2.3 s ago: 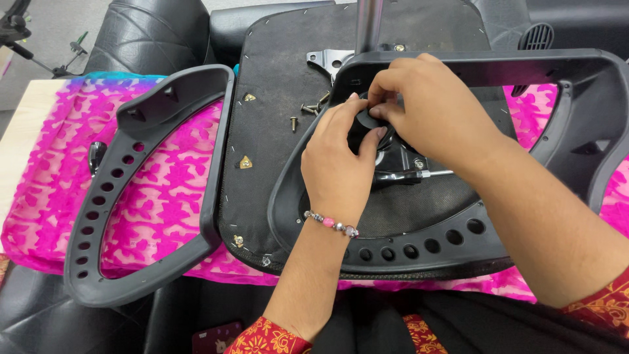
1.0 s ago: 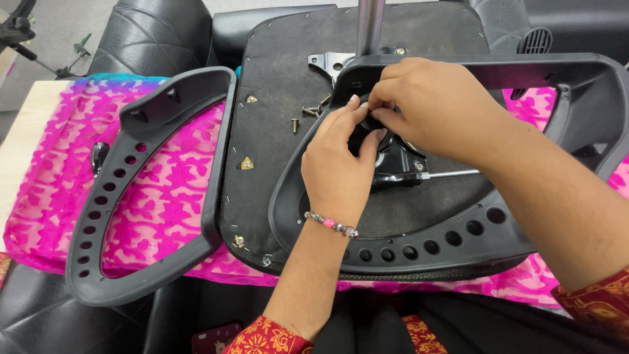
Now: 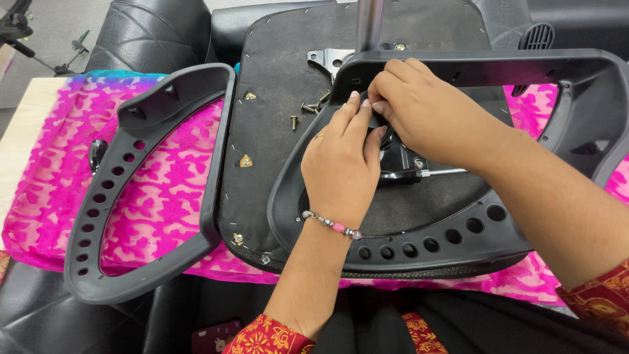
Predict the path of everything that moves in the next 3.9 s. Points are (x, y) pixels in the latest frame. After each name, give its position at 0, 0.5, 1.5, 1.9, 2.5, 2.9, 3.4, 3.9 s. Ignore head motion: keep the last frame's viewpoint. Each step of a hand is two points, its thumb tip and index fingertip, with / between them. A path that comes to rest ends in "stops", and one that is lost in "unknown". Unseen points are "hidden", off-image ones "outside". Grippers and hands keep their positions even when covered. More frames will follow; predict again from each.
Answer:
black plastic chair armrest: (495, 211) (495, 211) (495, 211) (495, 211) (495, 211) (495, 211) (495, 211) (506, 224)
left hand: (379, 129)/(366, 103) (380, 128)/(365, 106) (380, 136)/(373, 103) (380, 143)/(375, 104) (373, 146)/(372, 107) (371, 156)/(371, 117) (311, 181)/(280, 153) (285, 195)/(299, 201)
right hand: (378, 108)/(379, 102) (382, 106)/(384, 105) (387, 101)/(387, 97) (398, 102)/(400, 105) (408, 128)/(409, 139) (387, 161)/(396, 176) (366, 180)/(373, 186) (364, 192)/(371, 198)

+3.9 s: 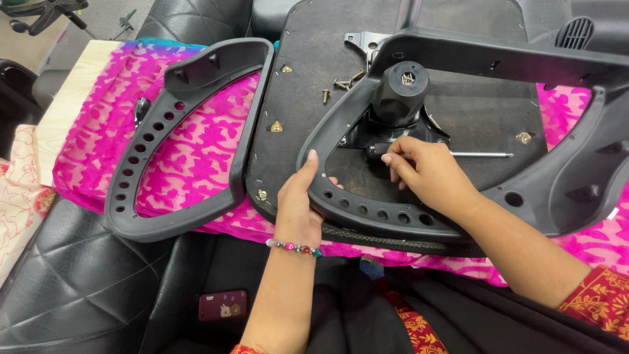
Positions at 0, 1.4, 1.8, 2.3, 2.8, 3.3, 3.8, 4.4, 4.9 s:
black plastic chair armrest: (523, 194) (510, 203) (496, 214) (439, 230) (437, 246) (430, 248) (430, 250) (422, 251) (423, 253)
small metal screw: hidden hidden hidden hidden hidden hidden (384, 137) (374, 140) (361, 152)
left hand: (311, 152)/(322, 164) (301, 110)/(302, 111) (330, 75)/(334, 82) (348, 32)/(360, 60) (340, 6)/(363, 49) (362, 132)/(356, 134) (355, 132)/(355, 139) (351, 132)/(351, 135) (352, 133)/(352, 134)
right hand: (385, 158)/(391, 166) (407, 151)/(410, 166) (399, 148)/(404, 159) (390, 139)/(391, 159) (374, 132)/(372, 152) (399, 125)/(389, 140) (398, 133)/(389, 131) (382, 136)/(378, 134) (366, 153)/(374, 150)

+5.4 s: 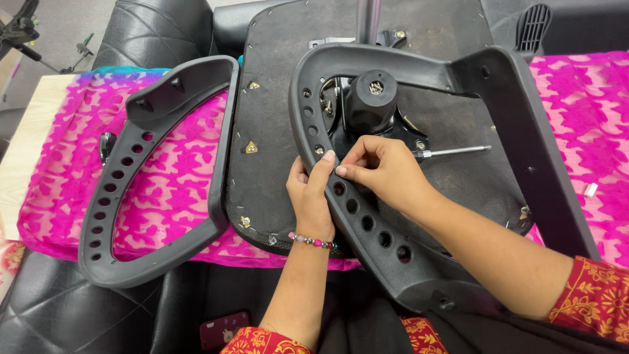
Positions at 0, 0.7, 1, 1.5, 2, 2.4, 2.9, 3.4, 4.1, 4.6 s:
black-handled screwdriver: (420, 154) (420, 154) (420, 154) (420, 154) (420, 154) (406, 161) (412, 155) (444, 151) (432, 156) (429, 171)
left hand: (327, 156)/(326, 154) (339, 159)/(315, 152) (341, 168)/(320, 152) stops
right hand: (339, 171)/(348, 168) (342, 167)/(341, 166) (347, 168)/(345, 172) (350, 167)/(346, 171) (376, 155)/(368, 157) (398, 171)/(399, 149) (402, 171)/(409, 142) (398, 148)/(392, 163) (370, 167)/(370, 169) (361, 177)/(364, 180)

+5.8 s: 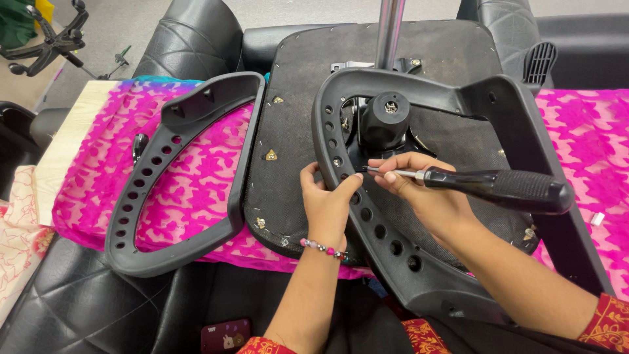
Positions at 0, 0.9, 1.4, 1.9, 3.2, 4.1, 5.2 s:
black-handled screwdriver: (454, 180) (477, 129) (422, 168) (420, 177) stops
left hand: (359, 175)/(328, 162) (358, 176)/(337, 163) (356, 176)/(336, 166) (359, 175)/(338, 165) (356, 173)/(342, 166) stops
right hand: (387, 173)/(381, 171) (407, 164)/(399, 163) (439, 185)/(437, 169) (397, 188)/(398, 173) (359, 182)/(356, 182) (358, 183)/(359, 180) (380, 186)/(384, 179)

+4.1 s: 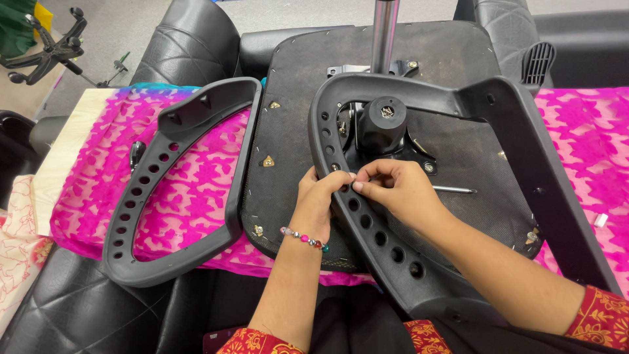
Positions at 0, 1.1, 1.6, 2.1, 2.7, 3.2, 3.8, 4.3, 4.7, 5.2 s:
black-handled screwdriver: (432, 188) (432, 188) (407, 185) (428, 159) (475, 162) (373, 173) (374, 168) (379, 159) (379, 157) (407, 152)
left hand: (349, 174)/(342, 171) (353, 184)/(344, 169) (352, 183)/(343, 170) (353, 182)/(343, 170) (352, 184)/(343, 171) (351, 182)/(343, 169) (350, 180)/(343, 170) (363, 180)/(337, 162) (356, 178)/(340, 165) (358, 180)/(340, 166)
right hand: (357, 187)/(358, 184) (379, 190)/(383, 184) (411, 189)/(418, 181) (425, 183)/(442, 197) (427, 159)/(412, 183) (363, 193)/(359, 193) (360, 185)/(359, 192) (362, 188)/(362, 189) (362, 187)/(359, 187) (392, 168)/(383, 186)

